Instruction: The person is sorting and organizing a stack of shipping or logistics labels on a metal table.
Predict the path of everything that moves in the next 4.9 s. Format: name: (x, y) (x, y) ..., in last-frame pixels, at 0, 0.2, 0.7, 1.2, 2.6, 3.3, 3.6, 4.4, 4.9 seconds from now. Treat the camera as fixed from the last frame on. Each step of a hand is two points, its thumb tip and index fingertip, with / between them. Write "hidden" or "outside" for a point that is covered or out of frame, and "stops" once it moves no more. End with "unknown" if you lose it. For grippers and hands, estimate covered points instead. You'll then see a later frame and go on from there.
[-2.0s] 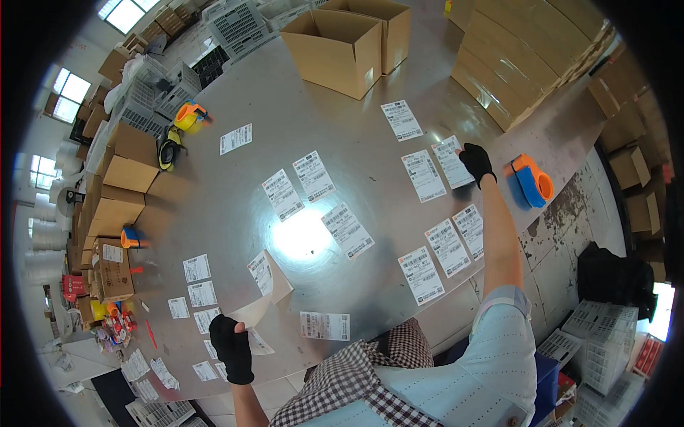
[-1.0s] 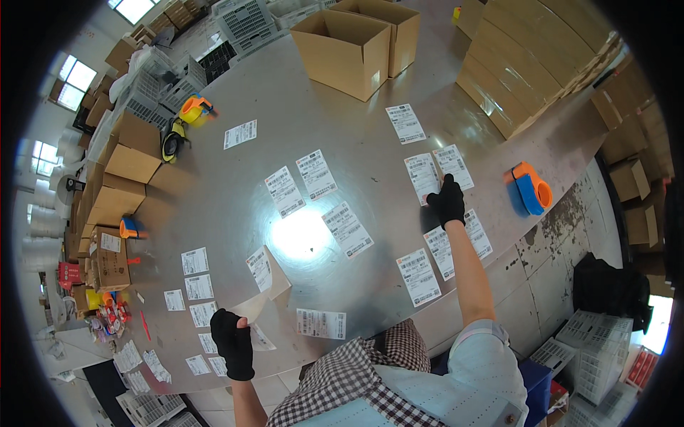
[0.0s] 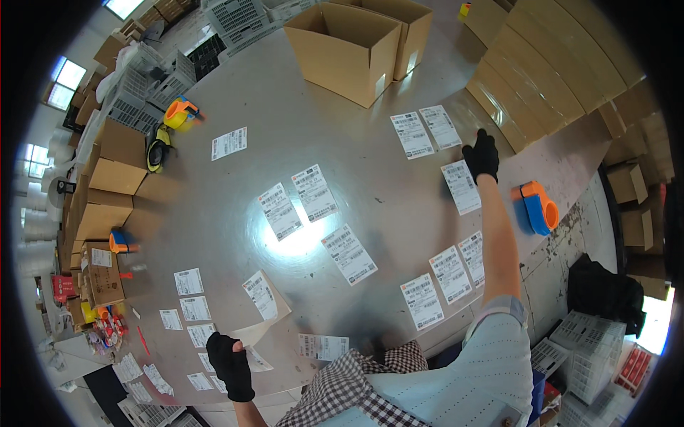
long strip of shipping labels: (262, 318) (261, 320) (264, 325) (265, 337) (264, 341) (266, 341) (268, 339) (275, 338) (249, 340)
white shipping label: (462, 187) (459, 187) (456, 190) (453, 199) stops
white shipping label: hidden hidden hidden hidden (289, 369) (291, 371) (294, 371) (305, 372) (333, 388)
left hand: (239, 339)/(235, 351) (240, 340)/(236, 351) (252, 352)/(247, 358) (316, 388)/(288, 373) (239, 350)/(251, 328) (244, 347)/(251, 327) (248, 348)/(255, 329) (266, 352)/(268, 330) (307, 379)/(299, 371)
right hand: (464, 149)/(478, 135) (465, 189)/(469, 174) (435, 213)/(442, 190) (285, 389)/(271, 381) (299, 369)/(290, 349) (308, 379)/(291, 346) (310, 376)/(293, 345) (306, 368)/(296, 342) (319, 380)/(323, 368)

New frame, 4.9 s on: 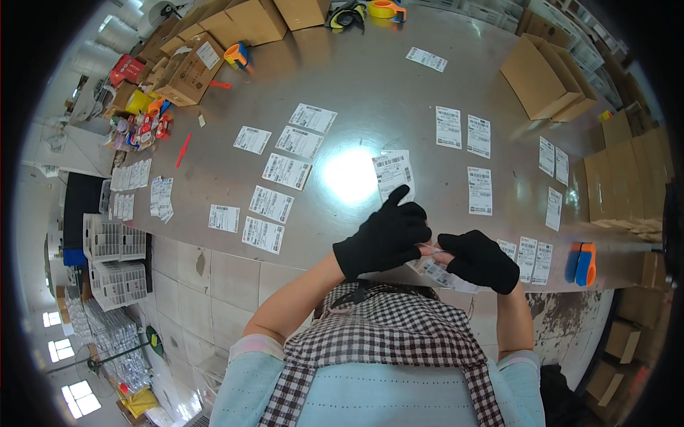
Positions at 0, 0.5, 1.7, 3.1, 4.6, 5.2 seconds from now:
long strip of shipping labels: (395, 181) (347, 196) (373, 172) (368, 169) (401, 188) (403, 193)
white shipping label: (444, 273) (427, 243) (301, 143) stops
left hand: (424, 252)/(420, 240) (413, 211)/(397, 217) (396, 197)/(388, 205) (390, 187)/(385, 199) (375, 192)/(398, 186) (385, 201)/(403, 200)
right hand: (439, 257)/(445, 249) (442, 238)/(454, 236) (321, 137)/(328, 137) (320, 139)/(329, 131) (421, 232)/(414, 220) (420, 239)/(412, 228)

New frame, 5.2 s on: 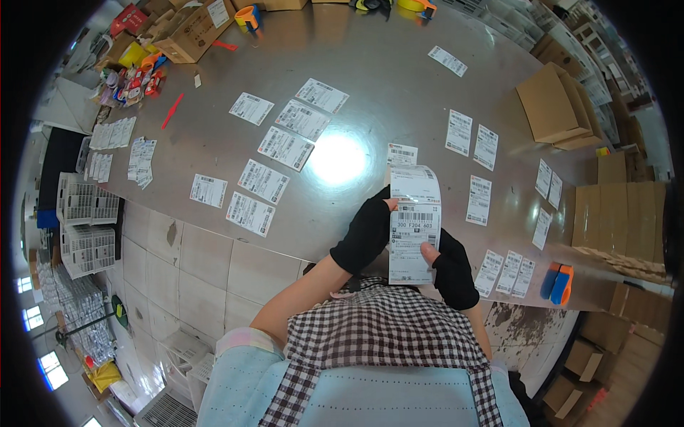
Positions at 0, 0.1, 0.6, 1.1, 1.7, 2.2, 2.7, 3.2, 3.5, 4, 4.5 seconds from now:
long strip of shipping labels: (415, 192) (415, 193) (416, 194) (420, 188) (405, 168) (390, 163) (382, 165) (381, 156) (369, 135) (421, 195) (417, 213)
white shipping label: (414, 244) (414, 245) (415, 248) (418, 251) (433, 265) (417, 229) (370, 101) (327, 99) stops
left hand: (395, 198)/(412, 199) (394, 198)/(411, 199) (398, 205)/(410, 193) (409, 213)/(412, 188) (423, 244)/(420, 233) (404, 210)/(402, 207) (361, 185)/(350, 187) (368, 186)/(353, 186) (390, 179)/(372, 169) (379, 179)/(383, 171) (397, 192)/(414, 186)
right hand: (428, 243)/(417, 229) (428, 244)/(417, 230) (428, 248)/(419, 232) (431, 251)/(426, 231) (437, 250)/(442, 241) (422, 213)/(438, 218) (389, 101)/(386, 102) (346, 92)/(355, 92) (382, 143)/(385, 154) (437, 204)/(424, 190) (437, 232)/(429, 211)

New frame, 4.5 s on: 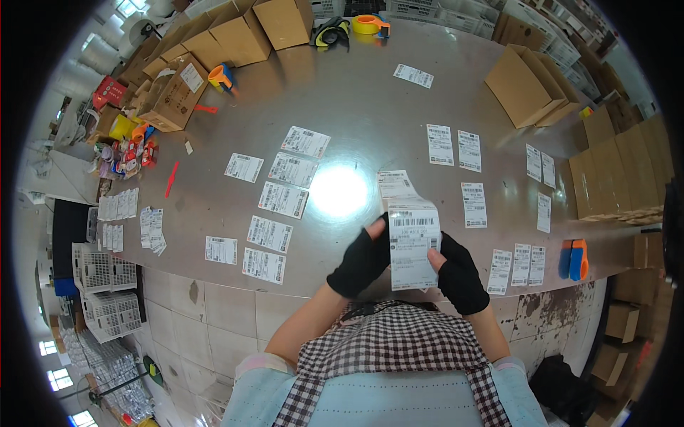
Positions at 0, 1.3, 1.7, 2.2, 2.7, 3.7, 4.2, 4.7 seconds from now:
long strip of shipping labels: (413, 237) (420, 223) (418, 238) (418, 213) (410, 213) (418, 230) (419, 208) (405, 210)
left hand: (389, 223)/(405, 212) (401, 211)/(413, 200) (400, 220)/(410, 205) (403, 239)/(405, 219) (391, 211)/(406, 202) (401, 217)/(406, 201) (402, 230)/(410, 216) (387, 211)/(400, 200)
right hand: (434, 250)/(424, 232) (436, 269)/(436, 247) (434, 280)/(437, 262) (436, 252)/(437, 239) (429, 267)/(431, 261) (435, 279)/(437, 266) (437, 245)/(437, 235) (420, 263)/(422, 255)

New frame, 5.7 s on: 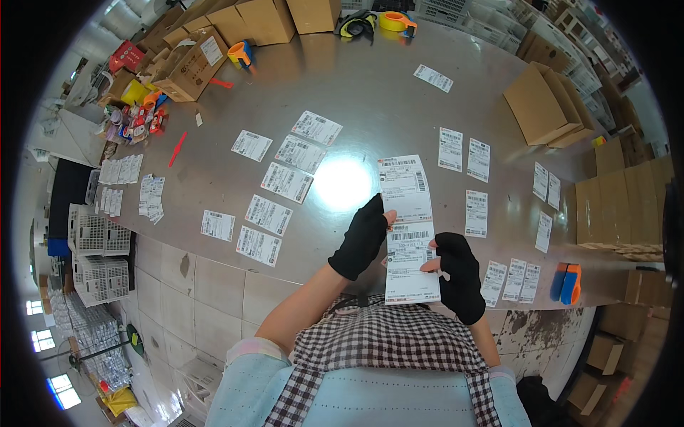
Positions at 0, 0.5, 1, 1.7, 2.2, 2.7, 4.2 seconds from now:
left hand: (391, 212)/(398, 197) (388, 219)/(407, 214) (390, 212)/(400, 205) (393, 215)/(399, 200) (392, 220)/(397, 205) (378, 207)/(404, 205) (382, 209)/(389, 192)
right hand: (423, 279)/(426, 267) (423, 245)/(423, 236) (420, 257)/(422, 247) (422, 277)/(425, 265) (426, 274)/(429, 263) (421, 252)/(421, 245) (418, 279)/(421, 266)

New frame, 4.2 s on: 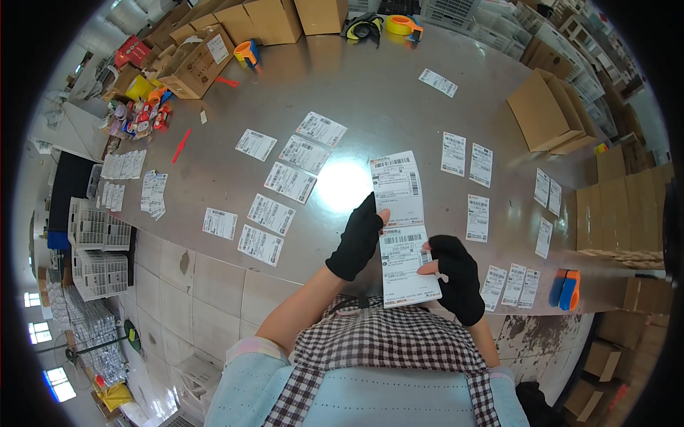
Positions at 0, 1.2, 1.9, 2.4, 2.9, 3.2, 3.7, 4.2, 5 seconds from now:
long strip of shipping labels: (402, 219) (410, 204) (397, 186) (393, 187) (377, 219) (370, 218) (363, 214) (363, 219) (366, 224)
folded bunch of shipping labels: hidden (410, 260) (431, 263) (437, 261) (457, 244) (444, 251) (426, 249) (428, 252) (459, 195)
left hand: (386, 211)/(394, 194) (393, 206)/(405, 198) (422, 244)/(418, 235) (423, 223)/(413, 221) (418, 229)/(417, 229) (411, 233)/(410, 235) (391, 183)/(383, 197) (388, 181)/(380, 197) (422, 222)/(415, 229)
right hand: (420, 281)/(424, 268) (419, 259)/(420, 250) (453, 279)/(446, 266) (458, 279)/(449, 263) (470, 258)/(469, 251) (460, 261)/(458, 257) (444, 291)/(454, 216) (444, 299)/(460, 207) (472, 197)/(469, 192)

